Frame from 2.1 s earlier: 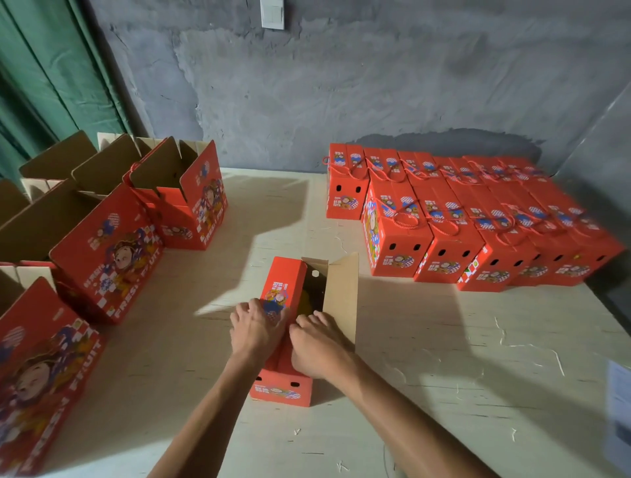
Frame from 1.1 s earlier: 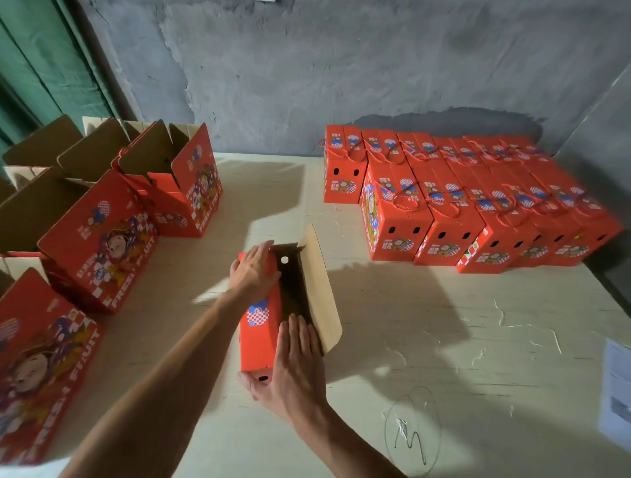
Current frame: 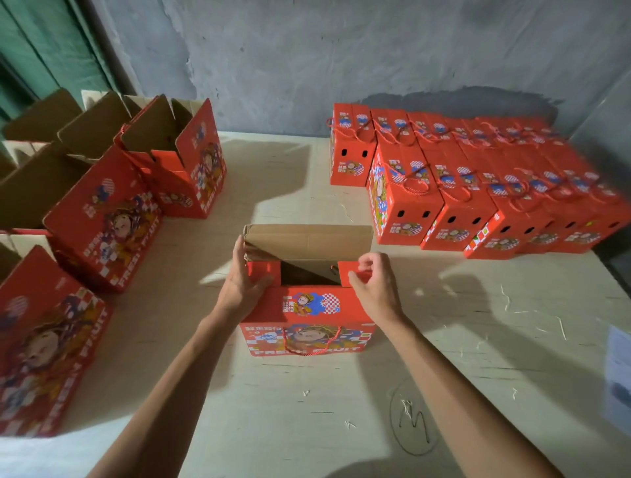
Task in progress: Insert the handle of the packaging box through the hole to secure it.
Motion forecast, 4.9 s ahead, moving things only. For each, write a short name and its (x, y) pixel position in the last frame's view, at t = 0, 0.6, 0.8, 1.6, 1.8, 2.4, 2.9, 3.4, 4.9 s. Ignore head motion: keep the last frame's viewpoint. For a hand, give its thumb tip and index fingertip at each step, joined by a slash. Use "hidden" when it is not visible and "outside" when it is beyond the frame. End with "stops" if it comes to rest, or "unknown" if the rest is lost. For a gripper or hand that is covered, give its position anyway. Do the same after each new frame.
left hand: (268, 280)/(245, 238) (283, 278)/(259, 264) (274, 272)/(264, 266) (242, 262)/(228, 258) (262, 262)/(245, 248) (286, 287)/(275, 259) (287, 284)/(288, 262) (300, 285)/(287, 260) (284, 283)/(279, 283)
right hand: (354, 274)/(362, 265) (377, 258)/(366, 261) (348, 272)/(358, 267) (341, 292)/(350, 259) (341, 291)/(350, 256) (337, 285)/(345, 257) (337, 283)/(327, 259) (330, 284)/(329, 263) (361, 285)/(364, 271)

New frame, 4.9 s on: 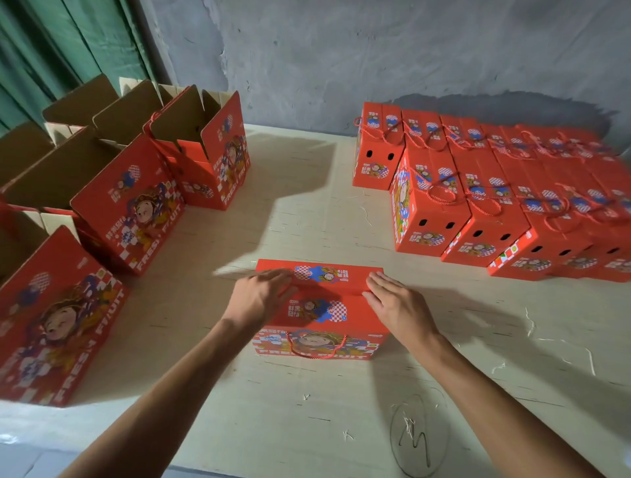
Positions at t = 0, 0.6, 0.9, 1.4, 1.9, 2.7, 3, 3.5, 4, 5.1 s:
left hand: (292, 285)/(288, 284) (296, 285)/(289, 285) (269, 289)/(287, 275) (260, 293)/(275, 283) (261, 293)/(274, 284) (293, 286)/(284, 289) (272, 291)/(282, 286) (278, 276)/(264, 273) (272, 281)/(273, 295) (278, 279)/(272, 298)
right hand: (373, 295)/(377, 280) (354, 299)/(375, 292) (380, 300)/(376, 282) (391, 307)/(378, 287) (393, 308)/(377, 287) (357, 298)/(373, 298) (383, 305)/(378, 289) (372, 284)/(381, 283) (376, 285)/(372, 291) (371, 285)/(370, 296)

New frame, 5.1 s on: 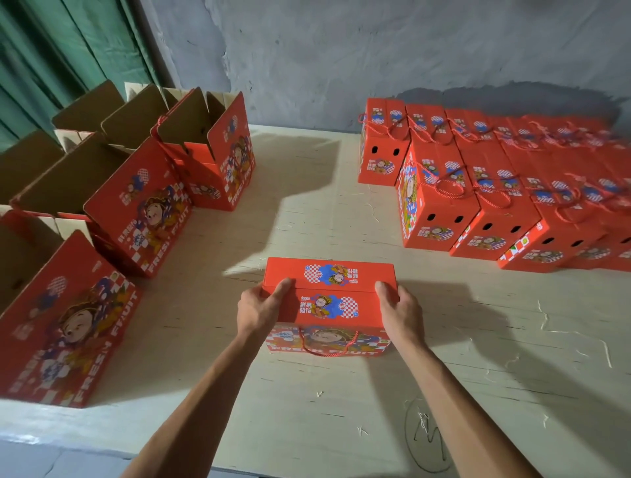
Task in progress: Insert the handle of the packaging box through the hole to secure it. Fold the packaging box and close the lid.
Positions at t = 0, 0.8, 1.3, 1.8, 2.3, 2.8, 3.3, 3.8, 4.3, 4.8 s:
red cardboard fruit gift box: (329, 306) (324, 300) (325, 312) (327, 313) (331, 316) (336, 265) (379, 196) (390, 189) stops
left hand: (289, 277)/(283, 296) (289, 290)/(296, 297) (304, 281)/(291, 307) (305, 258)/(319, 270) (308, 253)/(314, 257) (336, 227)/(328, 213) (367, 203)/(361, 170) (379, 188)/(377, 172) (372, 174)/(377, 167) (312, 196)/(322, 189)
right hand: (382, 281)/(381, 292) (377, 289)/(393, 296) (356, 314)/(364, 342) (358, 285)/(357, 295) (311, 227)/(304, 262) (348, 163)/(350, 183) (385, 99)/(384, 124) (403, 106)/(394, 125) (393, 133)/(397, 145) (335, 169)/(334, 170)

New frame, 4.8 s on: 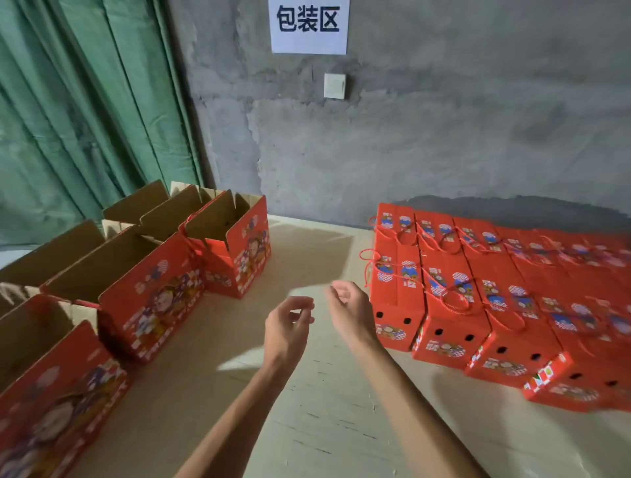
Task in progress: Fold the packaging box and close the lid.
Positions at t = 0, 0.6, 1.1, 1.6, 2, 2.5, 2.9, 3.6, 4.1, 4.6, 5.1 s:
red cardboard fruit gift box: (230, 243) (230, 243) (223, 233) (229, 240) (244, 265) (253, 317) (269, 341) (247, 408) (231, 413) (257, 407) (263, 407)
left hand: (305, 311)/(315, 306) (205, 296)/(213, 290) (218, 241)/(219, 235) (236, 233)/(232, 239) (233, 261)/(233, 269) (230, 322)/(239, 326) (227, 357)/(236, 357) (188, 409)/(205, 400) (175, 353)/(186, 328) (202, 342)/(224, 351) (235, 383)/(239, 373)
right hand: (329, 287)/(330, 285) (228, 270)/(233, 272) (219, 241)/(224, 238) (229, 238)/(234, 238) (239, 251)/(246, 247) (277, 303)/(281, 305) (277, 359)/(282, 358) (242, 433)/(254, 435) (324, 386)/(316, 380) (329, 395)/(326, 389) (306, 396)/(315, 403)

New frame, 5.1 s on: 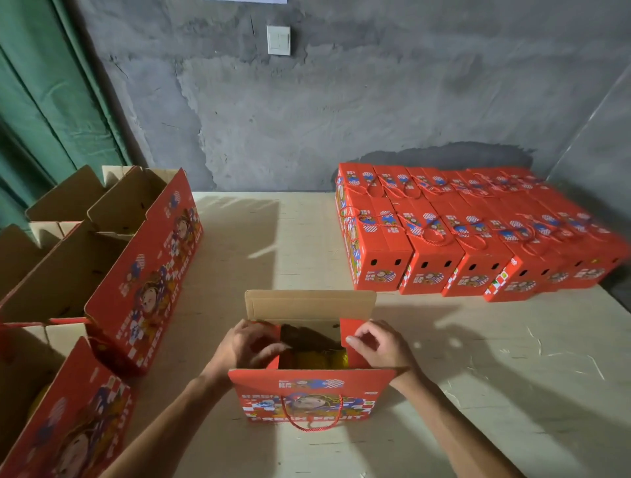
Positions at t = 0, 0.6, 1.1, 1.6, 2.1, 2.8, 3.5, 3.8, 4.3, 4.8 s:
left hand: (283, 347)/(278, 339) (274, 341)/(259, 342) (270, 338)/(254, 313) (255, 347)/(256, 330) (270, 352)/(260, 322) (275, 350)/(271, 318) (275, 348)/(283, 315) (274, 351)/(288, 323) (276, 344)/(277, 313) (276, 349)/(258, 323)
right hand: (350, 340)/(360, 343) (354, 338)/(364, 341) (364, 332)/(372, 315) (377, 352)/(365, 343) (353, 352)/(362, 322) (343, 351)/(356, 318) (351, 341)/(356, 322) (354, 337)/(354, 324) (360, 344)/(350, 325) (359, 344)/(351, 326)

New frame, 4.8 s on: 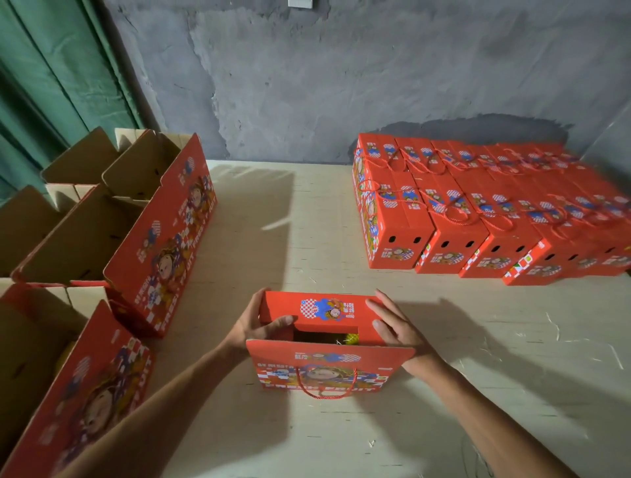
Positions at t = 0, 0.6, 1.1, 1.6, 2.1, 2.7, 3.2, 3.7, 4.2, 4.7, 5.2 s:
red cardboard fruit gift box: (326, 344) (327, 344) (328, 346) (327, 346) (327, 345) (288, 329) (290, 348) stops
left hand: (292, 321)/(274, 295) (282, 316)/(280, 304) (296, 322)/(290, 311) (296, 341)/(305, 332) (296, 331)/(287, 287) (276, 330)/(234, 324) (292, 357)/(264, 366) (297, 307)/(268, 265) (283, 290)/(284, 291) (284, 290)/(285, 287) (277, 289)/(279, 288)
right hand: (375, 321)/(367, 302) (375, 322)/(382, 300) (380, 321)/(385, 307) (378, 322)/(385, 308) (379, 321)/(382, 318) (331, 286)/(325, 288) (305, 298)/(295, 292) (301, 294)/(296, 288) (337, 331)/(323, 317) (330, 357)/(327, 339) (319, 355)/(325, 354)

